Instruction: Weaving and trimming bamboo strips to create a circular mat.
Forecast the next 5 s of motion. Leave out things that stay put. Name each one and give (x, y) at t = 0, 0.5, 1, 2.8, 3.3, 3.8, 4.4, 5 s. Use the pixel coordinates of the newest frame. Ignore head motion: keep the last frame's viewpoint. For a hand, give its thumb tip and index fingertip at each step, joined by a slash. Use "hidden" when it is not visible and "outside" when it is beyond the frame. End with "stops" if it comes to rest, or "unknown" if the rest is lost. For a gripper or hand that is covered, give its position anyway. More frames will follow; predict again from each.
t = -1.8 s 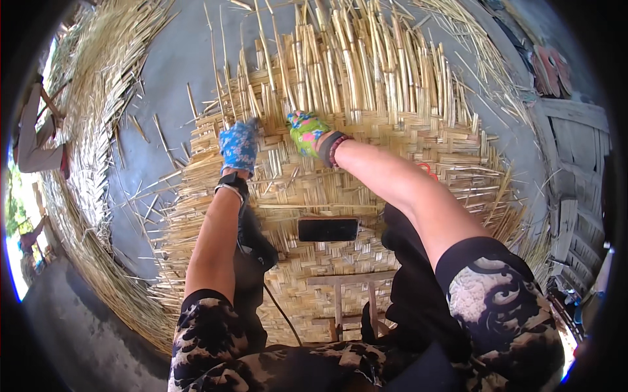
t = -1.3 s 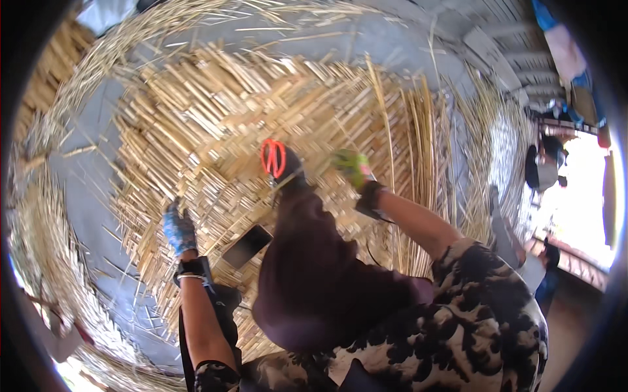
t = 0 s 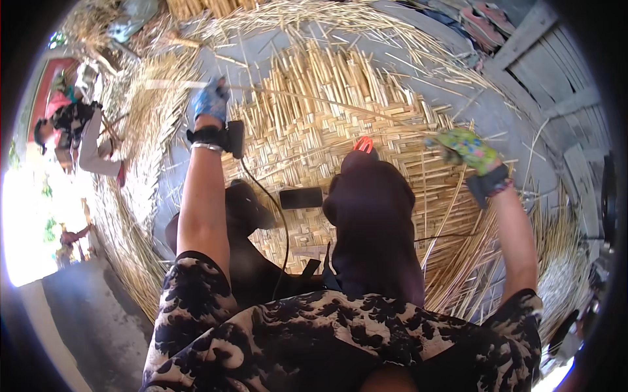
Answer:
thin bamboo strip: (319, 100) (318, 145) (304, 164) stops
long bamboo strip: hidden hidden (483, 251) (265, 1) outside (276, 98) (345, 61) (386, 113)
left hand: (228, 78)/(234, 80) (284, 157)/(281, 159) (289, 172)/(289, 175) (168, 126)/(171, 123) (196, 133)/(201, 129) (157, 182)/(156, 184) (166, 187)/(164, 187) (245, 165)/(251, 165)
right hand: (455, 137)/(441, 142) (495, 110)/(487, 108) (471, 258)/(473, 253) unknown

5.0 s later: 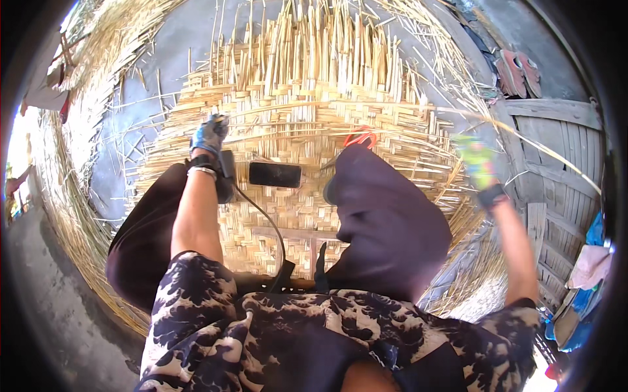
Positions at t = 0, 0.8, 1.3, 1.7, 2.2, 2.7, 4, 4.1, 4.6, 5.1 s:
orange-handled scissors: (357, 141) (329, 147) (285, 139) (290, 140) (288, 140) (288, 138) (297, 145) stops
long bamboo strip: (402, 105) (326, 98) (330, 102) (349, 96) (347, 99) (423, 85) stops
short cut bamboo strip: hidden hidden hidden hidden hidden (247, 89) (344, 84) (342, 81) (345, 77) (357, 81)
left hand: (210, 114)/(218, 116) (227, 114)/(232, 114) (226, 124)/(233, 123) (241, 114)/(246, 116) (246, 116)/(249, 121) (273, 105)/(274, 112) (356, 96)/(352, 93) (355, 98)/(353, 95) (359, 96)/(354, 92) (364, 88)/(358, 86)
right hand: (480, 152)/(466, 143) (333, 129)/(318, 139) (283, 134)/(278, 140) (297, 129)/(288, 130) (293, 128)/(284, 133) (300, 106)/(287, 109) (359, 110)/(348, 113) (360, 110)/(349, 112) (360, 106)/(349, 109) (368, 107)/(355, 110)

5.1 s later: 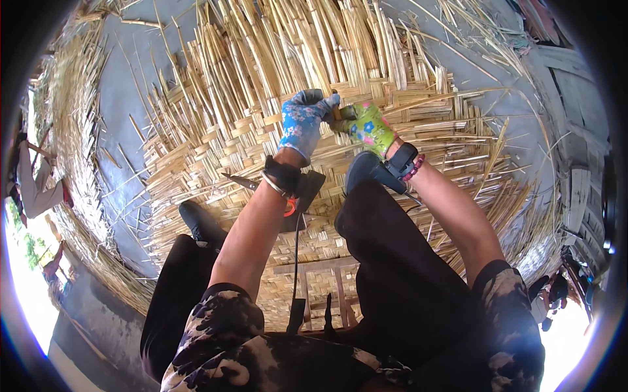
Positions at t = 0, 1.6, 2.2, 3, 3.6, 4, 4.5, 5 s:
short cut bamboo strip: (325, 83) (336, 56) (346, 48) (341, 48) (349, 50) (355, 49) (342, 54) (352, 52)
left hand: (335, 97)/(326, 96) (345, 67)/(339, 63) (360, 42)/(343, 36) (343, 34)/(329, 34) (346, 36)/(349, 37) (341, 43)/(336, 32) (325, 42)/(333, 36) (346, 44)/(327, 42)
right hand: (351, 110)/(337, 117) (362, 74)/(352, 69) (385, 61)/(368, 56) (348, 73)/(341, 60) (356, 81)/(354, 60) (343, 77)/(340, 61) (381, 80)/(375, 71) (362, 80)/(364, 64)

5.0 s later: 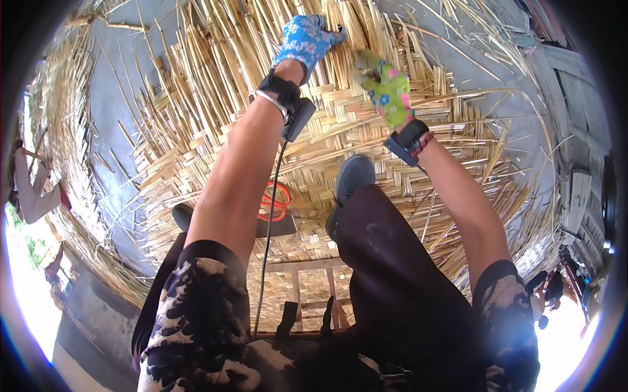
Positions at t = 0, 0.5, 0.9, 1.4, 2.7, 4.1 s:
long bamboo strip: (442, 97) (442, 97) (442, 97) (442, 97) (442, 97) (337, 145)
short cut bamboo strip: (345, 47) (355, 35) (349, 38) (343, 39) (336, 40) hidden
left hand: (339, 39)/(318, 36) (338, 34)/(325, 28) (334, 44)/(323, 38) (327, 61)/(322, 55) (339, 77)/(327, 73) (302, 170)/(309, 168)
right hand: (356, 78)/(359, 59) (349, 72)/(349, 56) (355, 70)/(355, 56) (349, 68)/(345, 60) (346, 67)/(340, 64) (358, 118)/(351, 113)

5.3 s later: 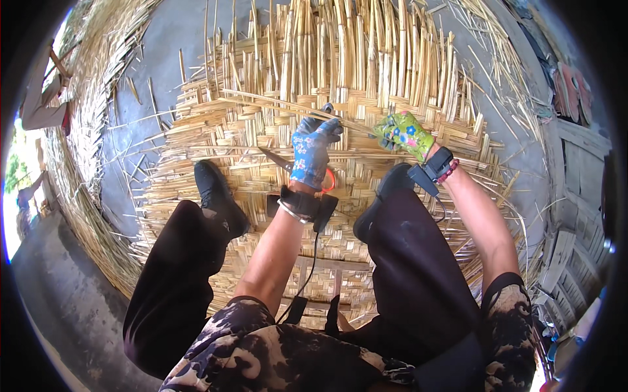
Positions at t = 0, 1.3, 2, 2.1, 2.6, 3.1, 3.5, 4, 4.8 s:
long bamboo strip: (353, 124) (352, 127) (350, 122) (346, 121) (339, 104) (349, 45) (398, 46) (399, 41) (386, 28)
left hand: (334, 121)/(331, 112) (334, 119)/(335, 117) (343, 118)/(337, 118) (339, 114)/(333, 113) (326, 94)/(319, 86) (326, 35)/(325, 30) (338, 68)/(330, 63) (330, 71)/(326, 57) (342, 58)/(337, 47)
right hand: (392, 109)/(376, 126) (393, 117)/(377, 127) (366, 124)/(360, 122) (361, 127)/(358, 122) (368, 97)/(351, 113) (391, 66)/(378, 71) (400, 64)/(393, 61) (383, 61)/(378, 60) (388, 63)/(382, 62)

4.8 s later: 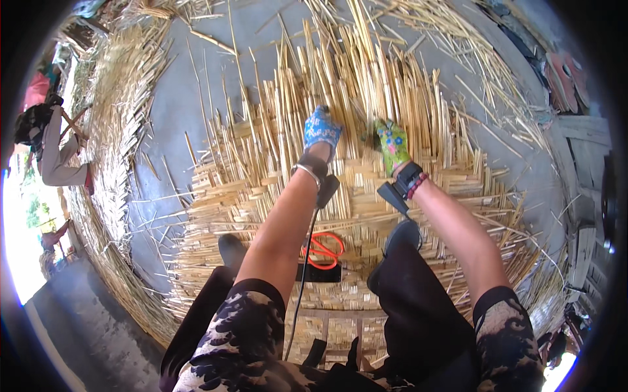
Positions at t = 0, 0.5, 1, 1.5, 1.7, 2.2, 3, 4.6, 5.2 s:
long bamboo strip: (373, 83) (375, 83) (322, 65) (318, 95) (317, 106) (295, 146) (306, 164) (314, 141) (283, 165)
left hand: (337, 124)/(331, 113) (337, 134)/(343, 117) (335, 108)/(349, 109) (365, 122)/(367, 97) (356, 118)/(360, 102) (308, 139)/(302, 135) (292, 160)/(289, 152) (303, 142)/(302, 129) (263, 168)/(259, 162)
right hand: (381, 121)/(375, 120) (381, 126)/(378, 120) (377, 128)/(370, 120) (384, 122)/(372, 118) (379, 130)/(370, 125) (391, 129)/(390, 128) (326, 163)/(325, 158) (325, 142)/(324, 141) (296, 159)/(287, 152)

